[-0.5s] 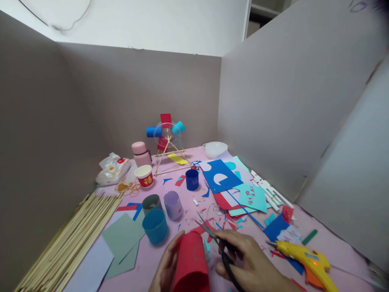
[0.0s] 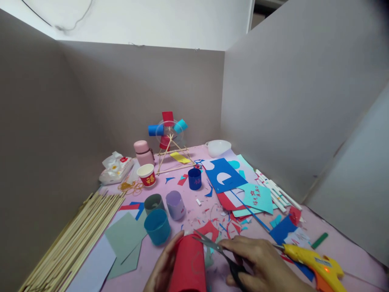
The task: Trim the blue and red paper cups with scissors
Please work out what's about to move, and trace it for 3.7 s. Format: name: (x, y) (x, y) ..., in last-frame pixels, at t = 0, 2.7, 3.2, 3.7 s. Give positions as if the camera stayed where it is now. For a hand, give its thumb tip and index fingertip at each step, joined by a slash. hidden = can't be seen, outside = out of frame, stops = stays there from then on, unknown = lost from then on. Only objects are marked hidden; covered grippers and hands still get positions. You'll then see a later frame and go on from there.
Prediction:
red paper cup: (189, 266) (183, 264) (190, 269) (197, 274)
black-handled scissors: (221, 251) (221, 252) (220, 252) (228, 247)
right hand: (232, 283)/(216, 259) (229, 283)/(214, 262) (231, 280)/(215, 261) (221, 286)/(212, 240)

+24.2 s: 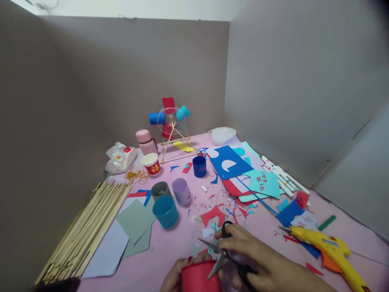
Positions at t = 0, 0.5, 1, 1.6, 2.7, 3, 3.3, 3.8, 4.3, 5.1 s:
red paper cup: hidden hidden (195, 264) (200, 258) (203, 244) (197, 241) (195, 245) (162, 240) (147, 243) (157, 243)
black-handled scissors: (226, 253) (221, 255) (238, 225) (231, 245) (237, 233) (232, 224) (232, 224) (230, 250) (235, 199) (249, 215)
pile of paper scraps: (213, 221) (213, 221) (213, 221) (213, 221) (213, 221) (213, 221) (213, 221) (210, 256) (216, 236) (227, 242)
right hand: (246, 277)/(212, 258) (231, 288)/(211, 264) (235, 239)/(225, 226) (219, 282)/(219, 250) (219, 242)/(224, 226) (219, 227)/(223, 222) (221, 225)/(222, 218) (226, 253)/(217, 235) (222, 198)/(214, 191) (249, 230)/(232, 216)

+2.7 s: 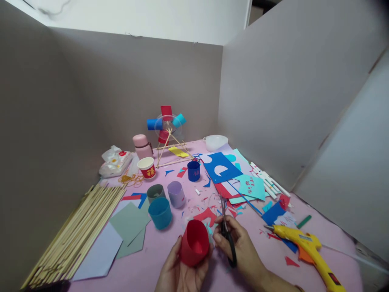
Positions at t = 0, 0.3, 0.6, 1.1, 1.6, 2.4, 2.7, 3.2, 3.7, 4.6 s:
red paper cup: (195, 243) (190, 239) (188, 243) (157, 239) (142, 242) (152, 242) (151, 243) (146, 245) (149, 244) (184, 258)
black-handled scissors: (226, 230) (222, 223) (222, 223) (219, 244) (225, 200) (236, 212) (228, 270) (194, 225) (208, 198) (210, 244)
pile of paper scraps: (207, 220) (207, 220) (207, 220) (201, 249) (208, 232) (216, 232) (222, 229) (222, 229) (228, 216) (213, 218)
left hand: (189, 239)/(200, 232) (187, 235)/(199, 233) (183, 236)/(192, 232) (148, 236)/(162, 230) (132, 240)/(148, 229) (143, 239)/(160, 227) (141, 239)/(160, 227) (136, 237)/(154, 226) (137, 239)/(151, 228) (165, 252)/(164, 227)
right hand: (210, 237)/(215, 225) (211, 225)/(214, 222) (212, 223)/(214, 219) (216, 246)/(208, 232) (214, 199)/(206, 192) (235, 224)/(222, 214) (239, 288)/(223, 264) (195, 226)/(190, 217) (198, 197)/(195, 196) (191, 259)/(199, 240)

